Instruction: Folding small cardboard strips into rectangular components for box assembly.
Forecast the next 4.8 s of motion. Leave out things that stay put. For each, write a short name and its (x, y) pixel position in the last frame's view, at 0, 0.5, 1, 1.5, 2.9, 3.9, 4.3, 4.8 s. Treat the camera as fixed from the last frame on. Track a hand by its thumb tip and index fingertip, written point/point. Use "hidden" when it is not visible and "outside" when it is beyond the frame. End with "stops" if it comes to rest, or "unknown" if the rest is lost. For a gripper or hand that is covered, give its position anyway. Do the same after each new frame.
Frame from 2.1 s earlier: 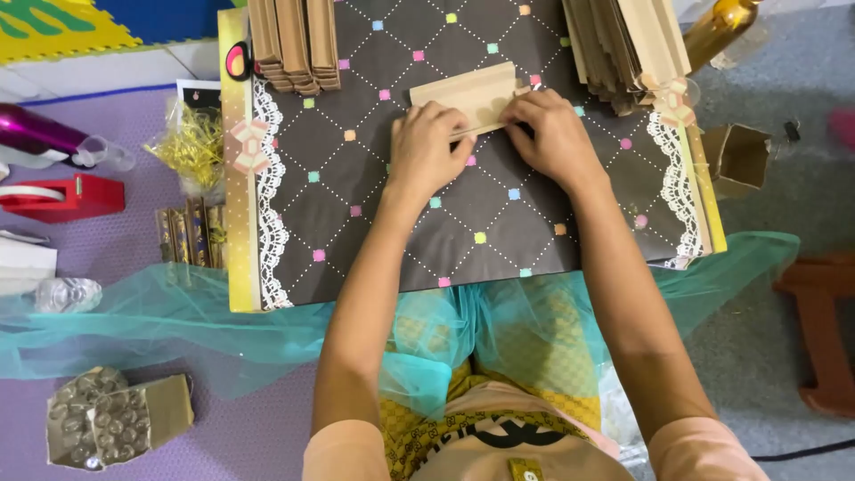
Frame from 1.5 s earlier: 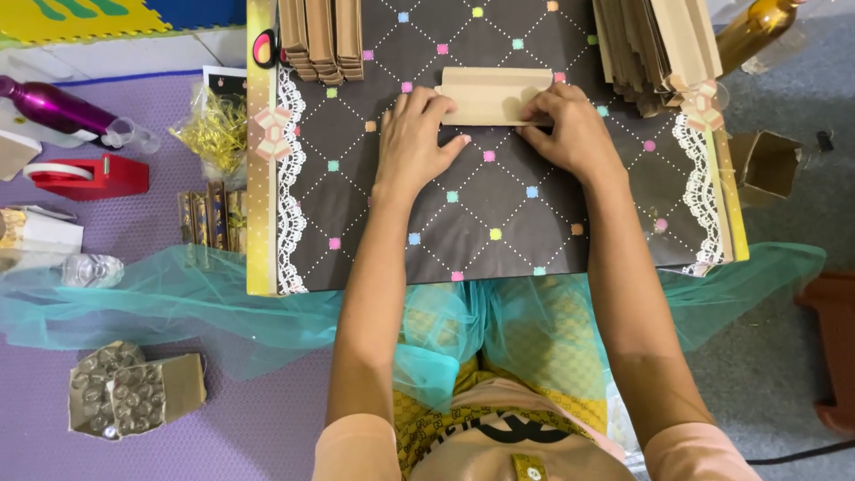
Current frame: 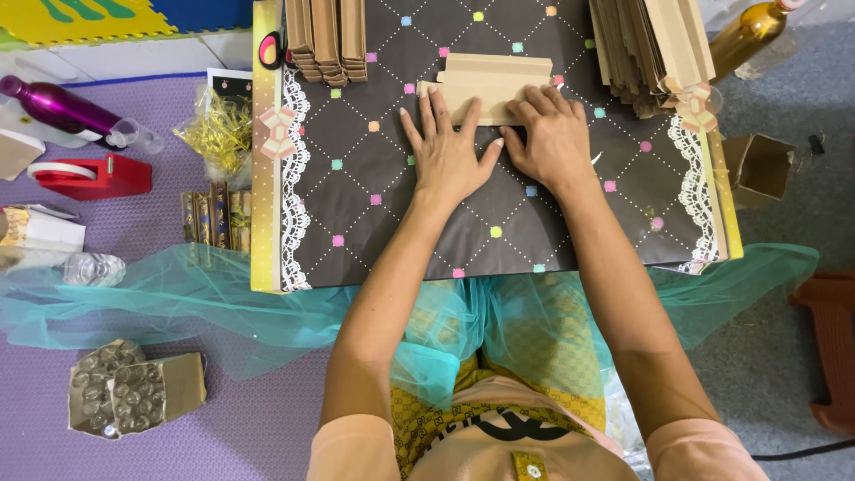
brown cardboard strip: (490, 91) (490, 92) (491, 92) (492, 93) (493, 111) (497, 120) (492, 120) (490, 116)
left hand: (498, 141)/(476, 97) (493, 141)/(471, 97) (493, 137)/(471, 99) (453, 118)/(446, 116) (480, 129)/(477, 134) (464, 118)/(471, 112) (474, 138)/(483, 114) (489, 141)/(483, 100)
right hand: (505, 133)/(514, 106) (500, 121)/(504, 106) (502, 128)/(527, 101) (526, 112)/(536, 108) (511, 121)/(509, 119) (546, 112)/(523, 95) (504, 122)/(498, 114) (494, 132)/(491, 98)

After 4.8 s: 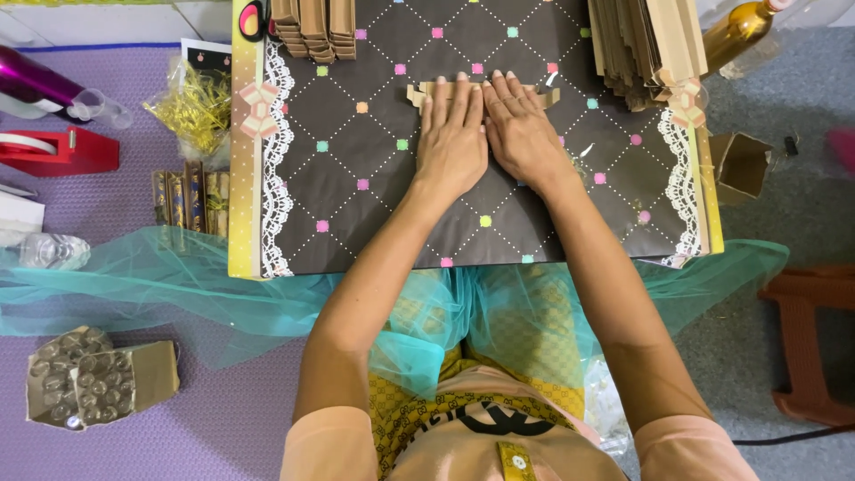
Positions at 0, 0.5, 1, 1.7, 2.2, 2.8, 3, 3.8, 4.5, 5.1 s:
left hand: (481, 129)/(477, 86) (481, 128)/(469, 84) (480, 129)/(480, 90) (467, 112)/(470, 113) (468, 111)/(471, 115) (474, 112)/(474, 114) (472, 110)/(475, 110) (468, 116)/(473, 113) (460, 118)/(465, 115) (486, 131)/(490, 116)
right hand: (487, 120)/(485, 84) (490, 117)/(490, 79) (491, 119)/(491, 94) (498, 107)/(503, 101) (509, 93)/(501, 93) (506, 98)/(503, 93) (509, 101)/(498, 99) (491, 120)/(491, 114) (506, 116)/(507, 106) (521, 84)/(518, 74)

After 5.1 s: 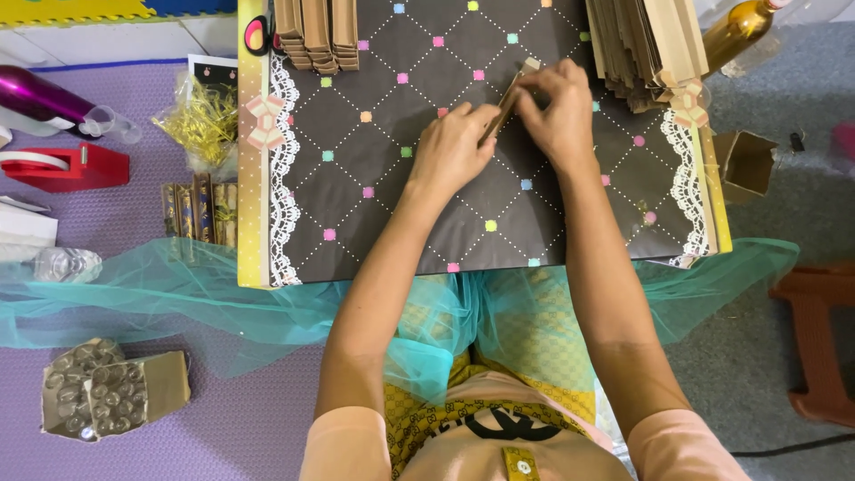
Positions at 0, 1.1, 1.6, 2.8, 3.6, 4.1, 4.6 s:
brown cardboard strip: (497, 120) (504, 136) (504, 146) (505, 163) (510, 162) (509, 160) (511, 151)
left hand: (487, 138)/(491, 123) (500, 117)/(496, 77) (497, 133)/(507, 97) (498, 131)/(510, 100) (494, 136)/(504, 109) (500, 131)/(505, 106) (466, 112)/(475, 101)
right hand: (520, 91)/(517, 81) (520, 106)/(515, 81) (521, 113)/(508, 95) (504, 107)/(509, 104) (514, 108)/(506, 111) (521, 101)/(510, 99) (482, 133)/(491, 100)

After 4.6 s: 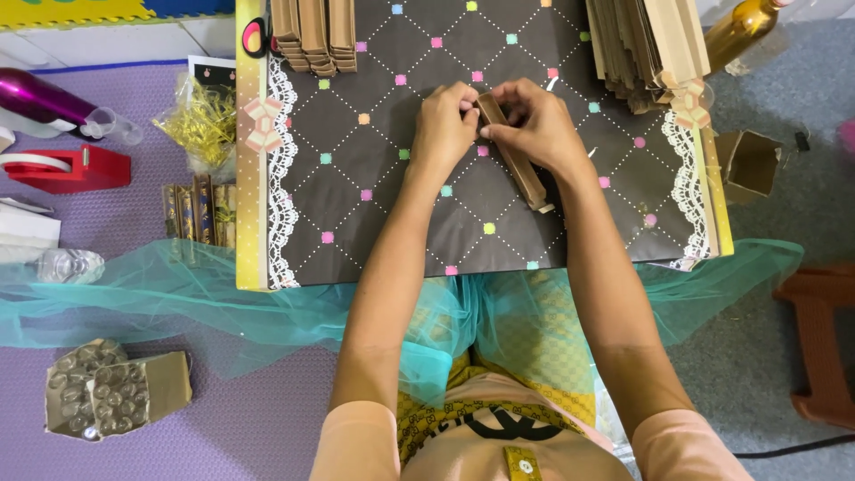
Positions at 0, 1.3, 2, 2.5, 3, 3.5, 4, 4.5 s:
brown cardboard strip: (513, 151) (502, 103) (493, 134) (492, 144) (492, 152) stops
left hand: (467, 112)/(476, 100) (477, 138)/(490, 91) (489, 130)/(488, 102) (493, 133)/(490, 88) (484, 139)/(492, 100) (482, 146)/(489, 104) (475, 155)/(492, 108) (476, 152)/(490, 102)
right hand: (483, 133)/(493, 100) (532, 93)/(534, 87) (490, 127)/(513, 86) (495, 135)/(498, 96) (493, 124)/(508, 77) (502, 112)/(498, 104) (500, 111)/(498, 113) (501, 105)/(496, 102)

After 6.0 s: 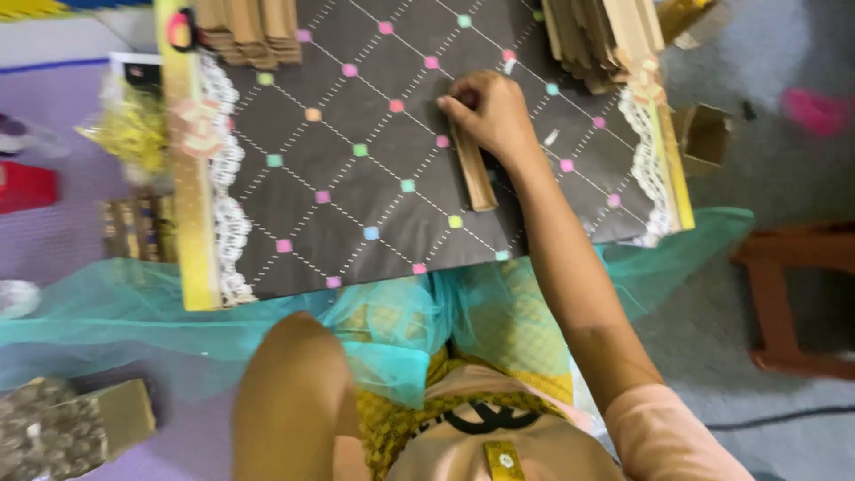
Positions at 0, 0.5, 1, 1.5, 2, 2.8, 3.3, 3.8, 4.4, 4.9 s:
brown cardboard strip: (470, 156) (475, 158) (476, 153) (472, 119) (462, 106) (441, 96) (438, 96) (420, 97) (415, 92) (430, 57)
right hand: (444, 101)/(453, 102) (448, 101)/(456, 103) (449, 96)/(454, 93) (437, 109)/(451, 97) (441, 110)/(442, 106) (453, 109)/(457, 97) (455, 107)/(458, 89) (454, 109)/(458, 93) (448, 110)/(453, 102) (433, 118)/(445, 113)

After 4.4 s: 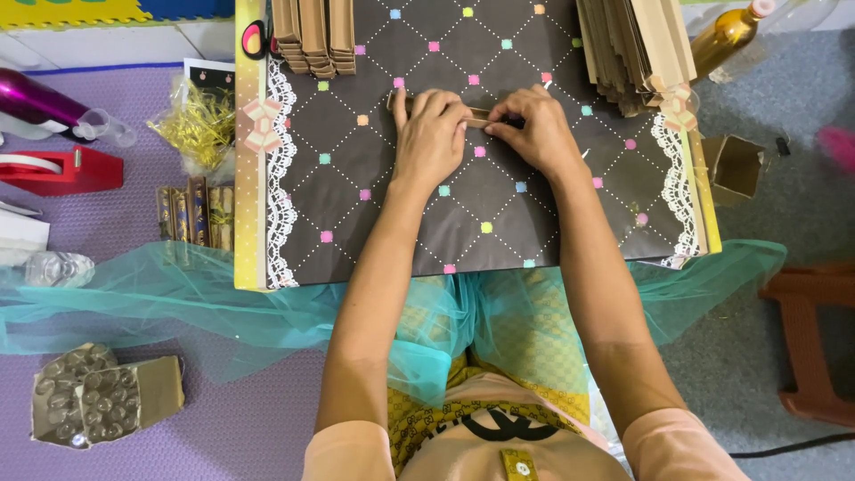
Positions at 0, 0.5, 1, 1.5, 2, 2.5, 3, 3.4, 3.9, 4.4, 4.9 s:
brown cardboard strip: (457, 112) (475, 81) (484, 77) (493, 87) (492, 110) (499, 108) (494, 108) (486, 105) (480, 114) (462, 117) (462, 97)
left hand: (459, 126)/(466, 119) (462, 122)/(473, 104) (474, 129)/(474, 118) (464, 136)/(461, 128) (459, 133)/(457, 127) (461, 136)/(458, 129) (454, 130)/(454, 124) (447, 125)/(448, 120) (454, 126)/(459, 119) (453, 129)/(465, 122) (463, 133)/(475, 120)
right hand: (486, 130)/(492, 123) (472, 136)/(484, 133) (483, 135)/(481, 125) (492, 128)/(491, 118) (488, 115)/(489, 109) (472, 135)/(469, 143) (492, 129)/(484, 143) (505, 120)/(503, 115) (499, 122)/(499, 117) (490, 144)/(493, 135) (488, 154)/(488, 146)

